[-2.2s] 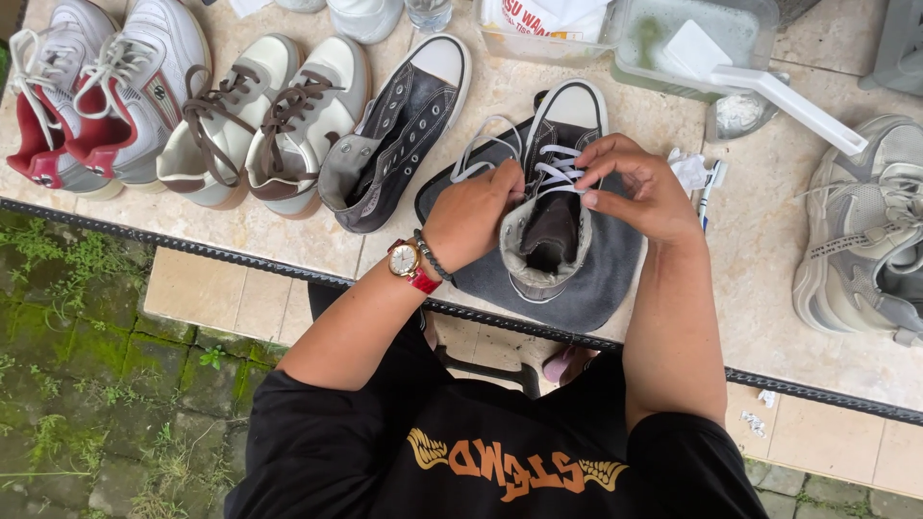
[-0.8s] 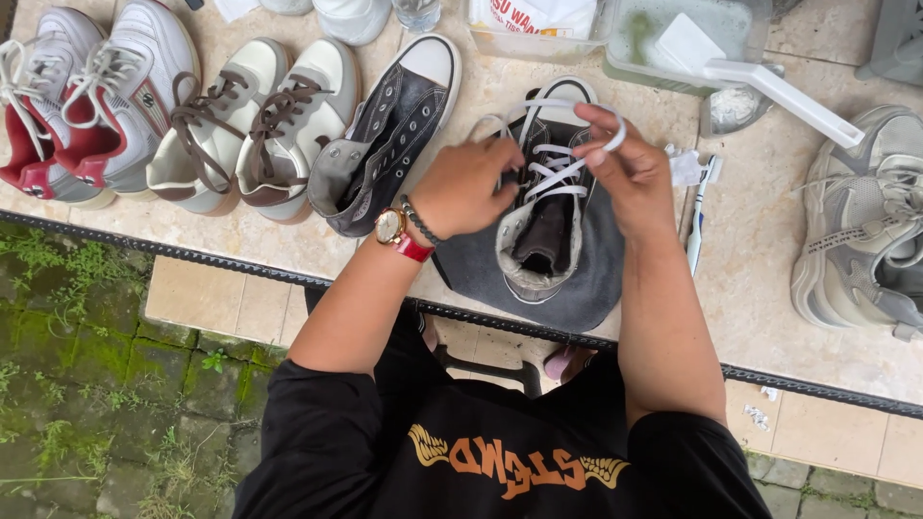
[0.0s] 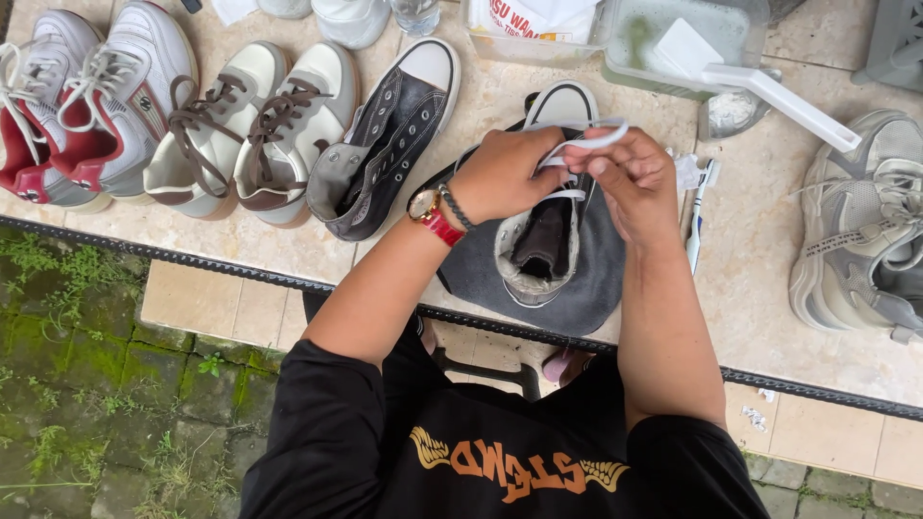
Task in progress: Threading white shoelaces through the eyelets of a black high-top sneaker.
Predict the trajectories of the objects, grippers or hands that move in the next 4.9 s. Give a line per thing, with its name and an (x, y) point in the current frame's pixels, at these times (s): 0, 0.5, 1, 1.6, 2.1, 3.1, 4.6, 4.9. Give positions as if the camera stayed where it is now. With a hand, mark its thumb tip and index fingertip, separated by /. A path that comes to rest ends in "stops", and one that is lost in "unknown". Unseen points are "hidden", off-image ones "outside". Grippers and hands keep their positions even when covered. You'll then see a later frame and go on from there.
white shoelace: (575, 154) (581, 153) (557, 150) (592, 146) (595, 142) (571, 154) (566, 175) (557, 175)
left hand: (565, 170)/(559, 162) (583, 159)/(575, 156) (522, 72)/(521, 86) (569, 164)/(569, 157) (595, 146)/(600, 152) (564, 133)/(549, 142) (577, 171)/(555, 176) (564, 170)/(565, 167)
right hand: (590, 165)/(591, 137) (557, 172)/(570, 144) (631, 139)/(639, 135) (680, 129)/(675, 119) (630, 143)/(588, 122) (653, 137)/(642, 133) (576, 214)/(580, 215) (569, 223)/(567, 211)

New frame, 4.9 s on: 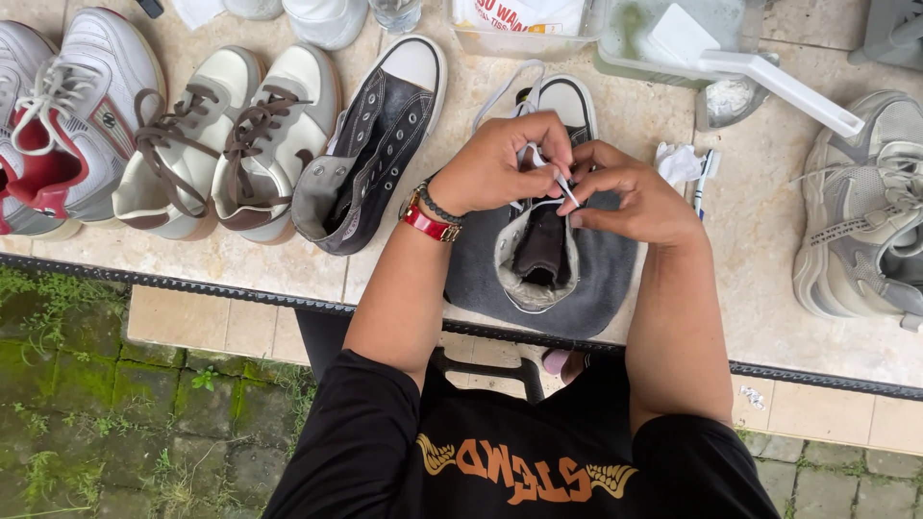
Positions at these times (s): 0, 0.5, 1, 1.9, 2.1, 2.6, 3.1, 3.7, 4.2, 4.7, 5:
white shoelace: (555, 176) (544, 181) (550, 193) (556, 195) (558, 195) (558, 196) (553, 195) (555, 193) (572, 194) (587, 185) (585, 180)
left hand: (562, 170)/(563, 168) (566, 209)/(570, 205) (569, 213)/(570, 206) (569, 213)/(564, 206) (570, 215)/(565, 208) (570, 213)/(566, 208) (568, 218)/(569, 212) (569, 213)/(573, 196) (585, 169)/(582, 173) (598, 186)/(589, 185) (604, 166)/(599, 169)
right hand: (569, 223)/(566, 211) (580, 222)/(588, 210) (580, 223)/(584, 196) (582, 223)/(587, 197) (581, 223)/(587, 195) (582, 222)/(586, 196) (579, 229)/(583, 204) (581, 226)/(585, 205) (595, 190)/(612, 172) (621, 158)/(651, 149) (579, 210)/(579, 198)

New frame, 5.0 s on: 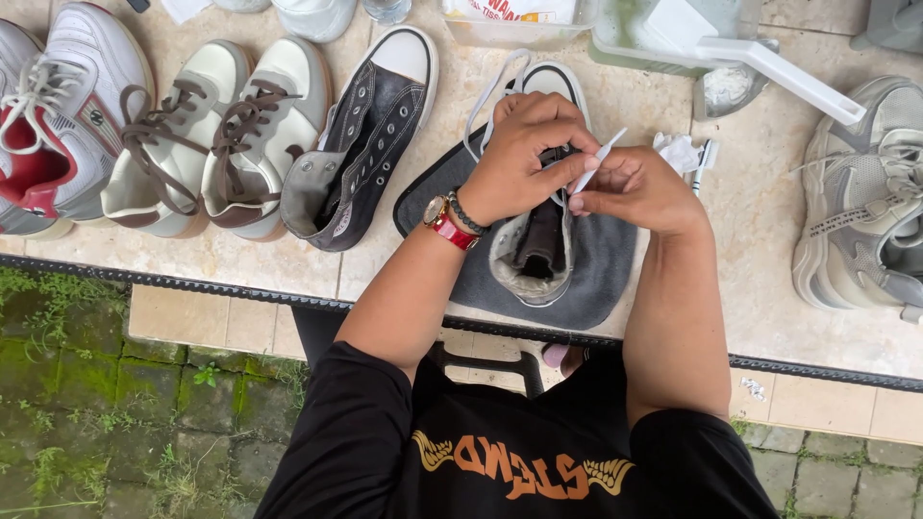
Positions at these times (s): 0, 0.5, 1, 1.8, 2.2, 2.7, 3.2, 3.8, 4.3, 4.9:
white shoelace: (580, 173) (551, 170) (549, 170) (559, 180) (565, 187) (546, 176) (549, 170) (544, 170) stops
left hand: (599, 158)/(593, 162) (499, 152)/(539, 142) (539, 141)/(539, 139) (547, 172)/(566, 159) (547, 184)/(564, 174) (513, 174)/(528, 172) (518, 204)/(508, 181) (507, 170)/(502, 184) (510, 163)/(504, 168) (512, 180)/(501, 179)
right hand: (575, 204)/(575, 191) (627, 143)/(630, 139) (579, 210)/(581, 191) (622, 185)/(621, 179) (664, 144)/(682, 139) (569, 215)/(574, 200) (635, 192)/(641, 179) (572, 199)/(571, 176) (562, 221)/(564, 184) (575, 147)/(578, 135)

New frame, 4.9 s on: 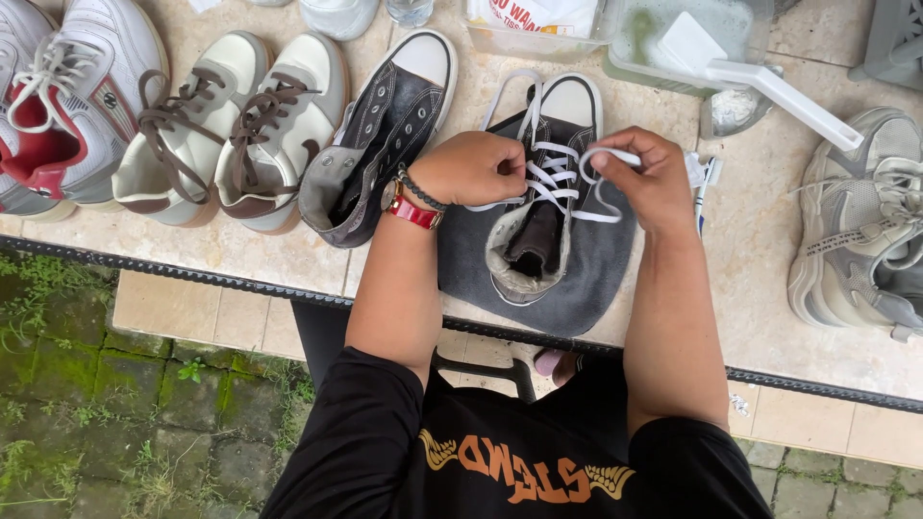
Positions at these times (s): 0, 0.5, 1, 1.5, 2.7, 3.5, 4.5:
white shoelace: (555, 176) (555, 175) (553, 174) (554, 176) (556, 176) (556, 176) (584, 173)
left hand: (526, 185)/(514, 184) (521, 181)/(527, 169) (522, 142)/(540, 124) (521, 174)/(512, 172) (516, 206)/(520, 199) (512, 181)/(517, 185) (596, 177)/(591, 160)
right hand: (589, 156)/(593, 145) (568, 213)/(574, 187) (569, 182)/(571, 178) (585, 201)/(591, 182) (569, 230)/(574, 210) (589, 226)/(591, 215) (609, 158)/(611, 153)

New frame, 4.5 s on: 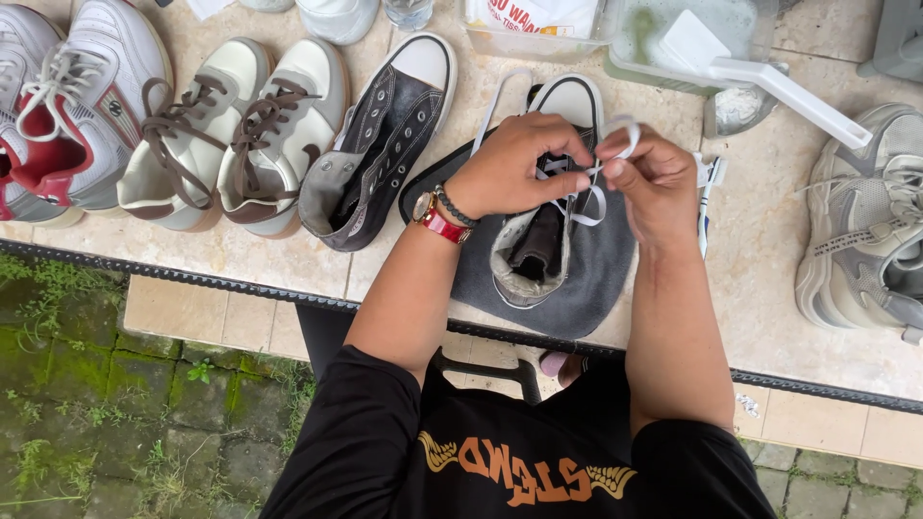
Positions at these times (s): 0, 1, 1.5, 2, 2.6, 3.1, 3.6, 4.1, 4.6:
white shoelace: (580, 176) (569, 170) (557, 164) (562, 168) (564, 165) (566, 175) (566, 179) (563, 180) (547, 176)
left hand: (591, 180)/(586, 163) (594, 152)/(588, 154) (498, 70)/(501, 66) (600, 156)/(592, 151) (515, 75)/(516, 74) (591, 144)/(572, 154) (594, 146)/(572, 156) (589, 139)/(564, 155) (520, 207)/(523, 185)
right hand: (605, 161)/(608, 155) (578, 168)/(586, 172) (585, 220)/(597, 219) (583, 162)/(590, 169) (633, 190)/(641, 198) (574, 159)/(612, 129) (595, 146)/(620, 124) (576, 156)/(588, 149) (552, 205)/(563, 200)

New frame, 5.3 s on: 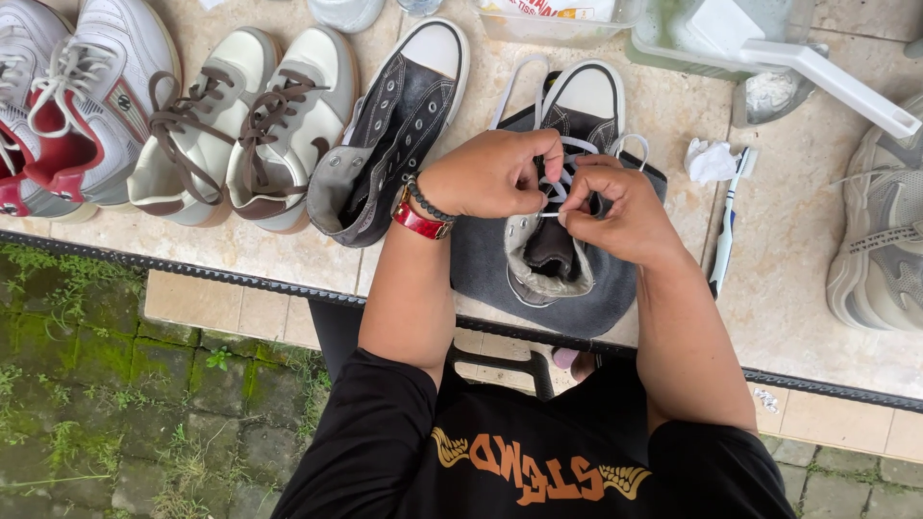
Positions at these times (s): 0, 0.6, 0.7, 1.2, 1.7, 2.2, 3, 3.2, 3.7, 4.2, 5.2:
left hand: (542, 200)/(553, 181) (542, 186)/(550, 180) (531, 192)/(546, 186) (526, 219)/(543, 190) (527, 182)/(548, 164) (540, 177)/(565, 153) (497, 90)/(509, 63) (536, 193)/(542, 194) (529, 223)/(536, 204) (530, 226)/(536, 217) (545, 228)/(548, 219)
right hand: (565, 216)/(567, 212) (559, 218)/(561, 212) (557, 218)/(561, 213) (547, 221)/(552, 216) (571, 179)/(573, 177) (547, 200)/(546, 189) (585, 184)/(571, 173) (609, 173)/(599, 156) (585, 190)/(584, 176) (641, 173)/(642, 157) (565, 218)/(563, 185)

